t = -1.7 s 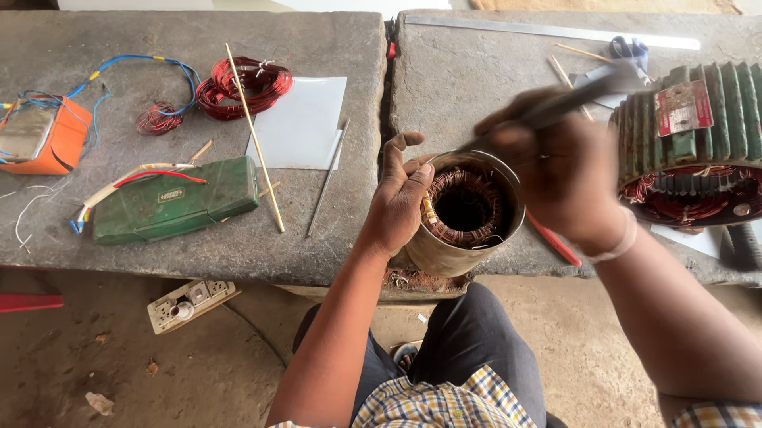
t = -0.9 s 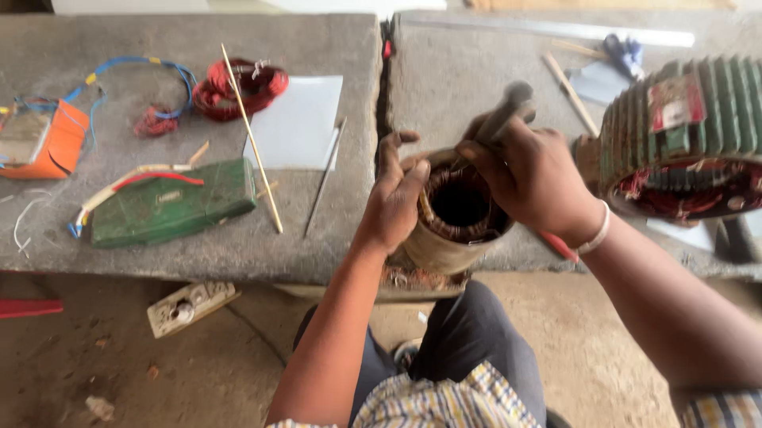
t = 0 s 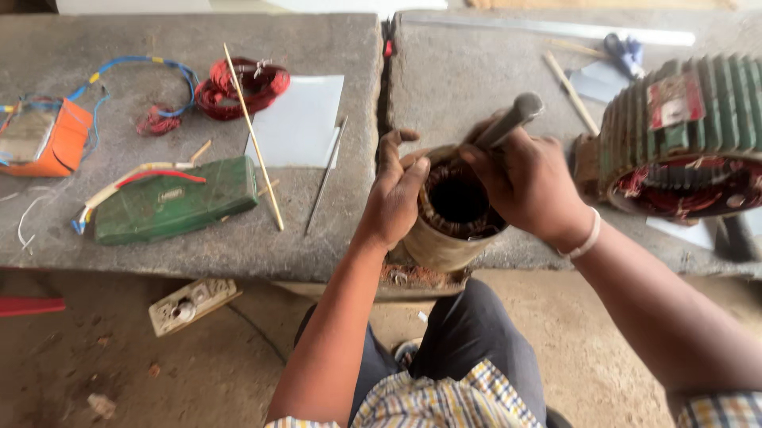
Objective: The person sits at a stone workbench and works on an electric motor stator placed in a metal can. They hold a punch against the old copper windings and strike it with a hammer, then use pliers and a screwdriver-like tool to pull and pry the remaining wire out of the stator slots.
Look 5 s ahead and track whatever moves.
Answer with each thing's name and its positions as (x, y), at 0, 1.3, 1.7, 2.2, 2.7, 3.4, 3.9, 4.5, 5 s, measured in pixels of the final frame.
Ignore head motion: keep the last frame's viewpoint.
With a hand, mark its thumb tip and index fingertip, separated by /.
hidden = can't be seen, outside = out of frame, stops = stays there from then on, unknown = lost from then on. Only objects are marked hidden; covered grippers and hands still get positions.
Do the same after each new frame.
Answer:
steel chisel punch: (498, 128) (538, 163) (510, 170) (521, 170) (534, 184) (616, 255) (611, 252) (562, 179) (477, 153)
left hand: (420, 160)/(415, 133) (420, 179)/(414, 150) (418, 178)/(410, 150) (419, 176)/(410, 150) (422, 164)/(411, 133) (421, 165)/(420, 173) (428, 157)/(445, 160) (408, 136)/(417, 128) (406, 179)/(430, 185)
right hand: (465, 154)/(478, 152) (498, 163)/(505, 148) (476, 175)/(486, 161) (483, 173)/(494, 162) (491, 180)/(499, 163) (593, 247)/(603, 239) (587, 245)/(602, 233) (549, 184)/(558, 167) (453, 169)/(458, 165)

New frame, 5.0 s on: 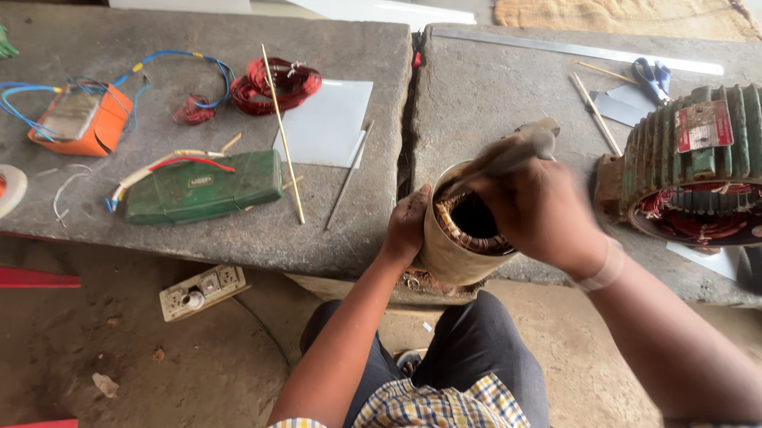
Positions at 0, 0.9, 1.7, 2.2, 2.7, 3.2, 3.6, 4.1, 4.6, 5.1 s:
steel chisel punch: (502, 163) (509, 166) (547, 198) (539, 205) (535, 201) (526, 193) (527, 161) (524, 161) (542, 161) (535, 112)
left hand: (425, 187)/(448, 194) (428, 190)/(446, 194) (426, 190)/(445, 197) (426, 189)/(446, 192) (427, 189)/(445, 191) (429, 189)/(447, 192) (429, 189)/(448, 191) (427, 189)/(446, 193) (428, 190)/(447, 193) (429, 230)/(434, 192)
right hand: (477, 177)/(482, 173) (480, 182)/(482, 176) (494, 209)/(487, 196) (487, 204)/(480, 195) (486, 212)/(476, 208) (480, 212)/(472, 200) (506, 170)/(492, 173) (495, 177)/(481, 185) (496, 174)/(482, 169) (524, 110)/(508, 103)

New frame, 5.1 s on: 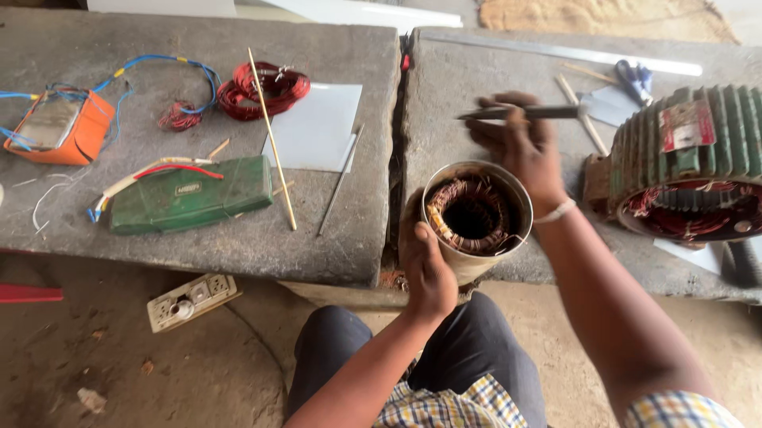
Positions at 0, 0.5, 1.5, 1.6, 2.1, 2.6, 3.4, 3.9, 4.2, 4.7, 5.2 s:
steel chisel punch: (524, 113) (586, 174) (603, 137) (583, 146) (594, 116) (552, 154) (528, 149) (490, 135) (483, 115) (500, 133) (504, 146)
hammer with dark handle: (519, 139) (519, 139) (519, 139) (519, 139) (519, 139) (519, 139) (519, 139) (523, 139) (524, 140) (544, 114) (689, 49)
left hand: (422, 233)/(425, 194) (393, 155)/(414, 145) (465, 234)/(423, 168) (464, 235)/(423, 169) (463, 234)/(423, 170) (465, 233)/(421, 168) (453, 231)/(420, 166) (508, 144)/(505, 122) (498, 126)/(499, 112) (509, 151)/(504, 139) (515, 166)/(509, 148)
right hand: (512, 112)/(497, 104) (551, 168)/(538, 157) (510, 146)/(512, 144) (515, 141)/(513, 142) (526, 140)/(536, 132) (533, 141)/(530, 145) (502, 157)/(501, 152) (480, 160)/(482, 146) (513, 150)/(538, 125) (540, 139)/(538, 148) (662, 82)/(640, 82)

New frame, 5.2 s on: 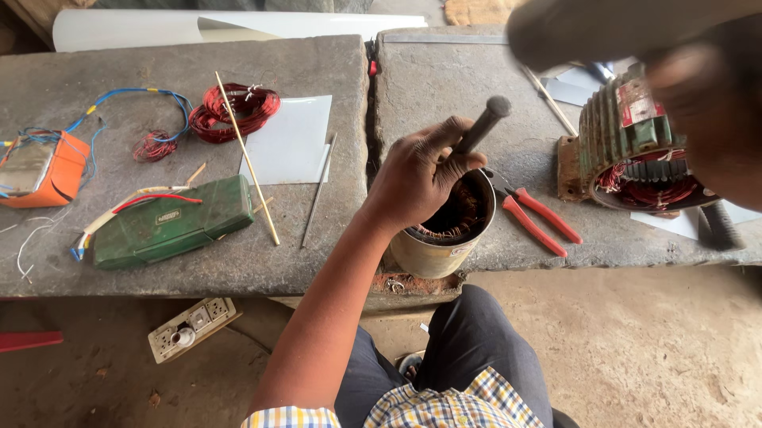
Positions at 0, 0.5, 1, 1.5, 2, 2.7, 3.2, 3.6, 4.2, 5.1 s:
steel chisel punch: (472, 139) (430, 120) (445, 129) (438, 133) (436, 129) (436, 131) (425, 127) (424, 127) (367, 170) (415, 119)
hammer with dark handle: (613, 30) (648, 34) (613, 56) (570, 2) (730, 23) (643, 18) (592, 14) (521, 73) (467, 117) (594, 63)
left hand: (484, 158)/(477, 141) (447, 137)/(445, 128) (465, 145)/(454, 130) (456, 141)/(450, 133) (452, 144)/(444, 136) (455, 145)/(443, 134) (441, 134)/(437, 133) (440, 140)/(433, 136) (381, 173)/(383, 164) (436, 139)/(431, 137)
right hand: (600, 62)/(585, 64) (596, 73)/(583, 66) (556, 97)/(552, 76) (603, 56)/(594, 39) (627, 51)/(619, 24) (627, 63)/(619, 45) (608, 64)/(606, 38) (640, 65)/(634, 36) (455, 137)/(448, 149) (548, 128)/(561, 136)

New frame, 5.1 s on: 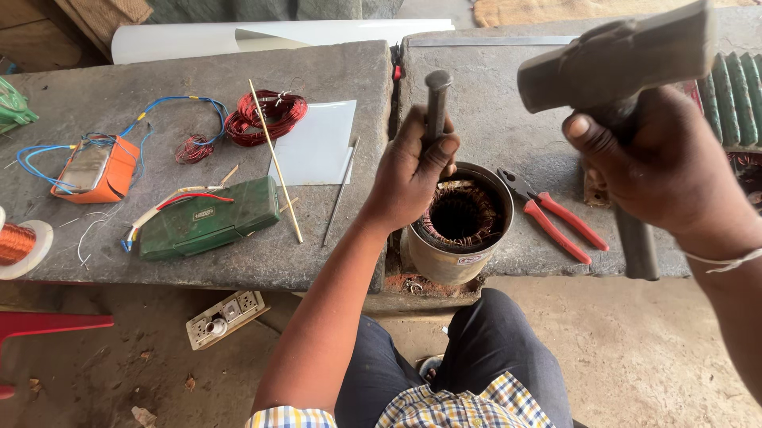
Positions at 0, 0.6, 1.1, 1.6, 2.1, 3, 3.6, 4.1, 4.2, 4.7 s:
steel chisel punch: (435, 122) (441, 123) (452, 123) (430, 123) (423, 119) (398, 127) (410, 138) (431, 147) (431, 147) (403, 146)
hammer with dark handle: (614, 65) (615, 45) (591, 38) (570, 32) (550, 27) (527, 30) (514, 32) (657, 99) (695, 117) (543, 27)
left hand: (455, 142)/(451, 140) (461, 142)/(455, 139) (468, 143)/(466, 138) (450, 140)/(447, 138) (444, 137)/(442, 131) (426, 138)/(421, 138) (440, 154)/(428, 150) (457, 163)/(442, 159) (459, 163)/(442, 160) (427, 161)/(427, 165)
right hand: (569, 131)/(584, 139) (580, 100)/(557, 63) (580, 65)/(566, 43) (579, 51)/(586, 43) (563, 73)/(543, 53) (556, 41)/(578, 46) (559, 51)/(567, 47) (549, 68)/(542, 49) (547, 68)/(535, 55) (574, 42)/(570, 27)

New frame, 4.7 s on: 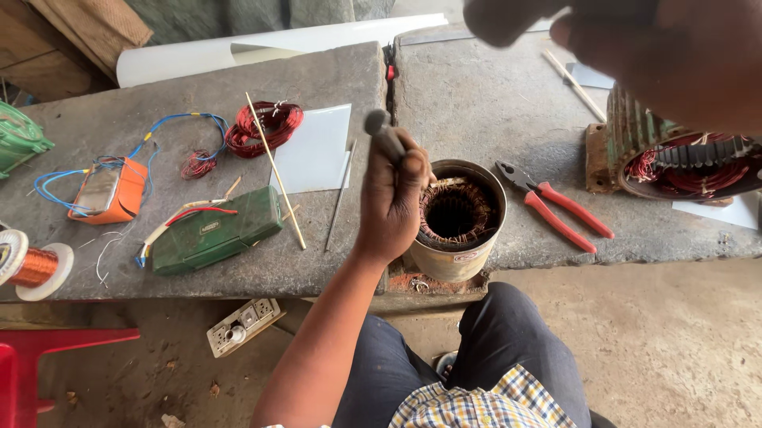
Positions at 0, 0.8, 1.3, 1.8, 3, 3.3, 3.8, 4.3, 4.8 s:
steel chisel punch: (393, 149) (410, 150) (328, 207) (352, 158) (430, 110) (405, 104) (405, 171) (417, 162) (446, 106)
hammer with dark handle: (524, 18) (474, 11) (558, 73) (517, 140) (606, 101) (615, 189) (576, 239) stops
left hand: (417, 162)/(419, 165) (431, 167)/(432, 163) (351, 195)/(357, 202) (369, 155)/(371, 152) (455, 104)/(446, 135) (425, 79)/(426, 112) (426, 183)/(416, 176) (429, 151)/(436, 148) (476, 92)/(455, 127)
right hand: (556, 31)/(551, 15) (527, 28)/(536, 32) (528, 117)/(519, 117) (500, 168)/(498, 182) (570, 157)/(569, 145) (584, 231)/(580, 205) (559, 266)/(565, 265) stops

